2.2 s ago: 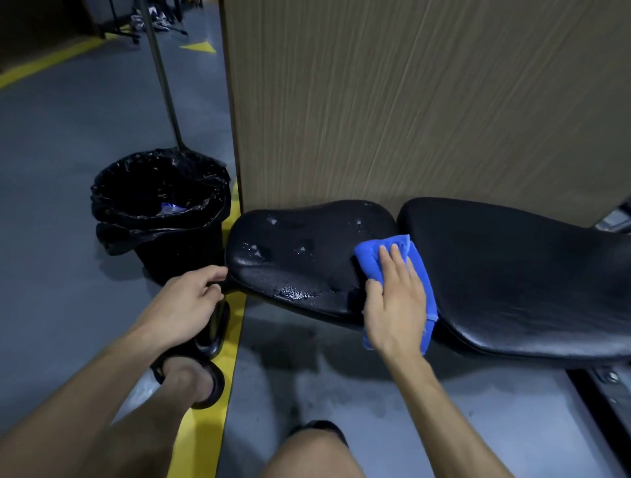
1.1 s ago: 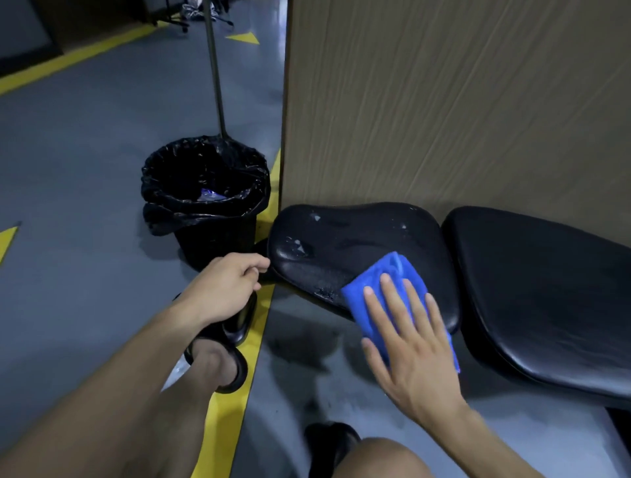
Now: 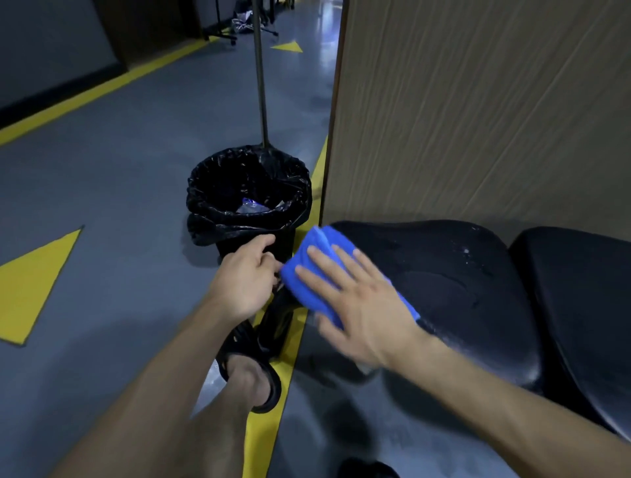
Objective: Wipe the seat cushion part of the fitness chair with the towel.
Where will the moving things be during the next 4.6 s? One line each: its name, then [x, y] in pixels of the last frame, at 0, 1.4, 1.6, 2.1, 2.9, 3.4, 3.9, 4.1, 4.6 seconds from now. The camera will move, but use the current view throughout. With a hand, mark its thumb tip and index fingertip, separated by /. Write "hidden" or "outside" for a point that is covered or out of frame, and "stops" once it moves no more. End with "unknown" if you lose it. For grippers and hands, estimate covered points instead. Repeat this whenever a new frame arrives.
blue microfiber towel: [333, 276] [446, 256] [450, 308] [516, 355] [439, 253] [357, 238] [439, 304] [429, 317] [329, 265]
left hand: [267, 252]/[275, 230] [328, 255]/[350, 256] [331, 267]/[351, 266] [335, 278]/[352, 265] [334, 276]/[354, 265] [315, 278]/[344, 271] [257, 298]/[295, 299] [250, 293]/[289, 295] [264, 248]/[292, 245]
right hand: [320, 317]/[305, 271] [435, 259]/[435, 228] [456, 335]/[438, 282] [501, 385]/[509, 328] [437, 256]/[425, 223] [336, 233]/[330, 219] [416, 335]/[419, 274] [394, 362]/[404, 300] [308, 295]/[295, 257]

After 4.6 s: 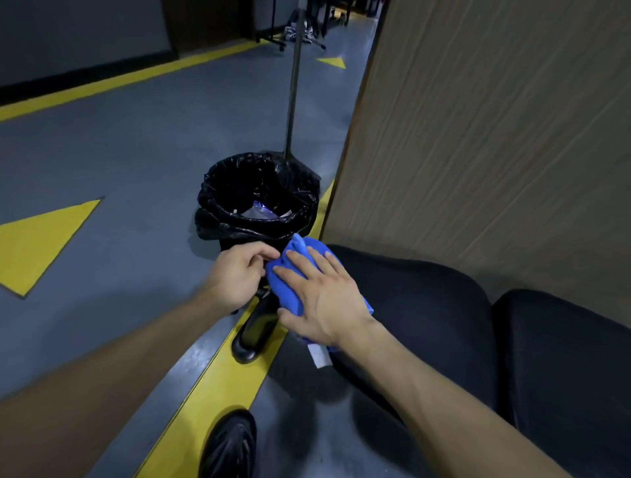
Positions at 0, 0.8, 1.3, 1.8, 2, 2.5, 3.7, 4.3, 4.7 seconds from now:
blue microfiber towel: [311, 286] [476, 325] [479, 313] [469, 301] [460, 293] [372, 260] [312, 264] [295, 279] [288, 278]
left hand: [254, 257]/[280, 259] [314, 257]/[337, 273] [365, 234]/[392, 247] [331, 228]/[357, 242] [322, 223]/[344, 233] [318, 229]/[336, 238] [276, 201]/[305, 203] [252, 205]/[283, 206] [264, 211]/[295, 215]
right hand: [284, 310]/[281, 271] [454, 322]/[487, 287] [450, 309]/[497, 289] [451, 318]/[472, 297] [451, 303]/[454, 292] [365, 243]/[376, 248] [284, 269]/[294, 260] [263, 294]/[282, 280] [278, 333]/[274, 297]

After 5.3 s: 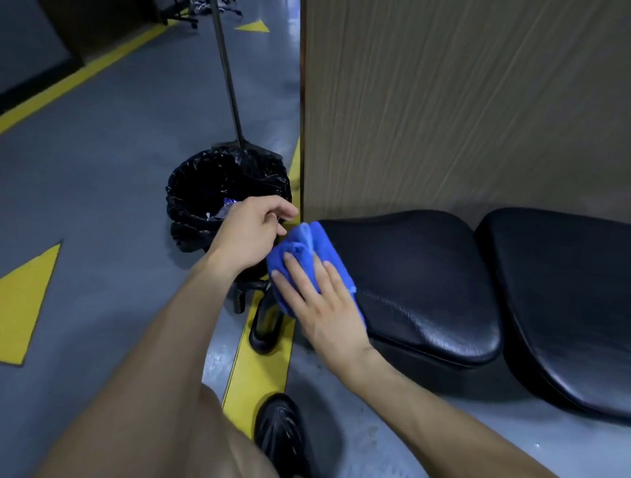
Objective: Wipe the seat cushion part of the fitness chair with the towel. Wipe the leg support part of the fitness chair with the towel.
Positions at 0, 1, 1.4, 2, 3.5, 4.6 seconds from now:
blue microfiber towel: [311, 268] [487, 350] [471, 402] [494, 422] [570, 468] outside
left hand: [267, 212]/[295, 213] [412, 229]/[440, 240] [451, 249]/[484, 264] [456, 255]/[488, 271] [531, 299]/[569, 323] [570, 328]/[585, 343]
right hand: [316, 305]/[289, 266] [440, 380]/[491, 344] [494, 400]/[471, 382] [541, 430]/[496, 406] [604, 474]/[585, 448] outside

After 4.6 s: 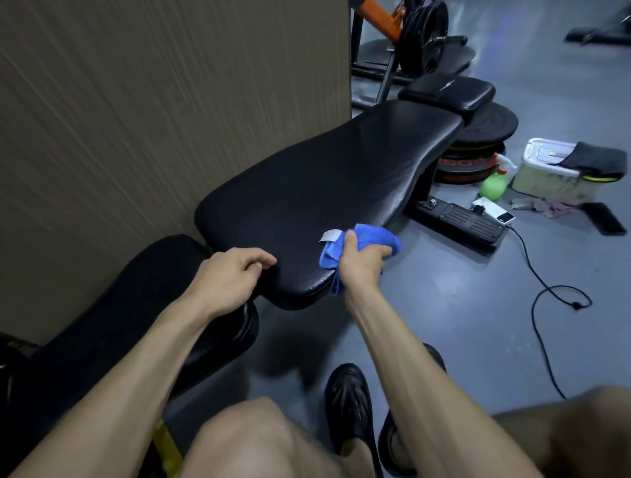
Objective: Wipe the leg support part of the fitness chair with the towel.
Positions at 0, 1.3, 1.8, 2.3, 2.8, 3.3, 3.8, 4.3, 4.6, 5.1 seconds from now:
blue microfiber towel: [357, 248] [396, 207] [398, 210] [411, 179] [423, 164] [452, 133] [461, 127] [439, 102] [399, 100] [420, 102]
left hand: [257, 258]/[277, 256] [340, 193]/[349, 191] [340, 192]/[346, 188] [343, 187]/[346, 185] [367, 172]/[366, 168] [397, 134]/[397, 132] [399, 132]/[396, 130] [396, 134]/[395, 130] stops
right hand: [352, 232]/[386, 248] [388, 193]/[406, 198] [392, 195]/[402, 205] [405, 165]/[420, 177] [415, 150]/[434, 160] [446, 121]/[466, 122] [466, 112]/[470, 112] [439, 98]/[443, 95] [394, 89]/[394, 88] [415, 98]/[416, 93]

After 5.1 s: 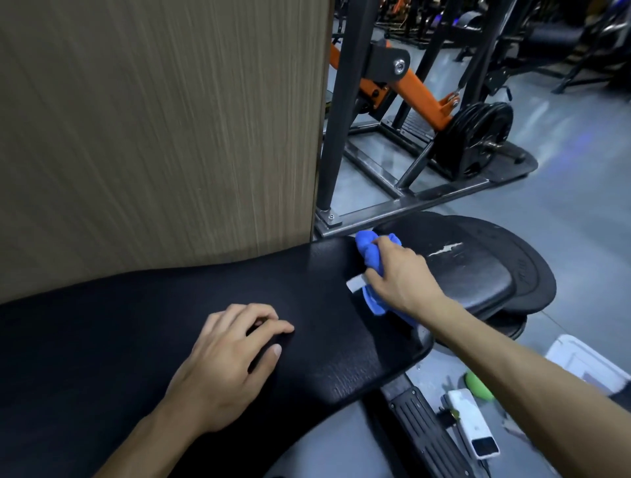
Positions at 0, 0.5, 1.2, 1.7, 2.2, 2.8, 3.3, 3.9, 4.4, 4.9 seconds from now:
blue microfiber towel: [380, 273] [427, 325] [474, 328] [472, 322] [510, 299] [501, 258] [501, 270] [467, 239] [485, 254] [404, 220]
left hand: [275, 346]/[289, 330] [282, 350]/[294, 332] [382, 301]/[388, 288] [382, 301]/[388, 288] [382, 303]/[388, 289] [380, 301]/[386, 288] [384, 301]/[388, 289] [381, 299]/[388, 287] stops
right hand: [373, 266]/[380, 256] [430, 332]/[417, 301] [466, 312]/[512, 317] [460, 312]/[500, 327] [499, 293]/[501, 296] [492, 244]/[489, 250] [508, 231]/[491, 241] [464, 214]/[466, 244] [468, 234]/[478, 260] [388, 209]/[408, 221]

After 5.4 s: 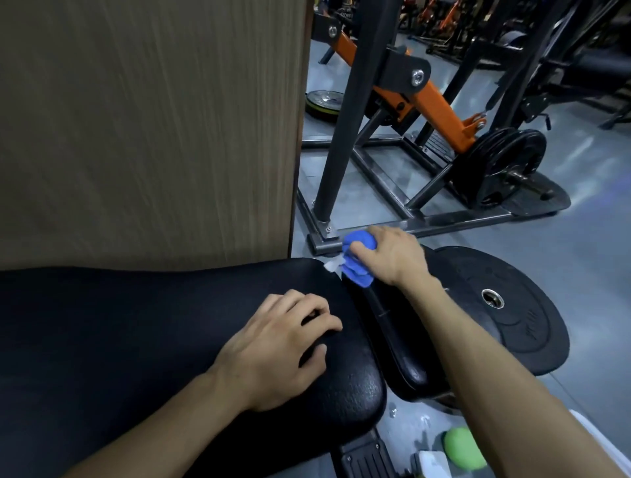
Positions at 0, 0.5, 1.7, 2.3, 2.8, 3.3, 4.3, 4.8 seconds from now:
blue microfiber towel: [360, 256] [332, 265] [279, 274] [220, 276] [234, 276] [189, 375] outside [3, 371]
left hand: [327, 347]/[341, 326] [321, 346]/[333, 324] outside outside outside outside outside outside
right hand: [352, 246]/[367, 248] [331, 254]/[346, 274] [263, 264]/[280, 251] [184, 254]/[215, 262] [209, 283]/[230, 252] [142, 424]/[187, 334] outside outside/[4, 328]

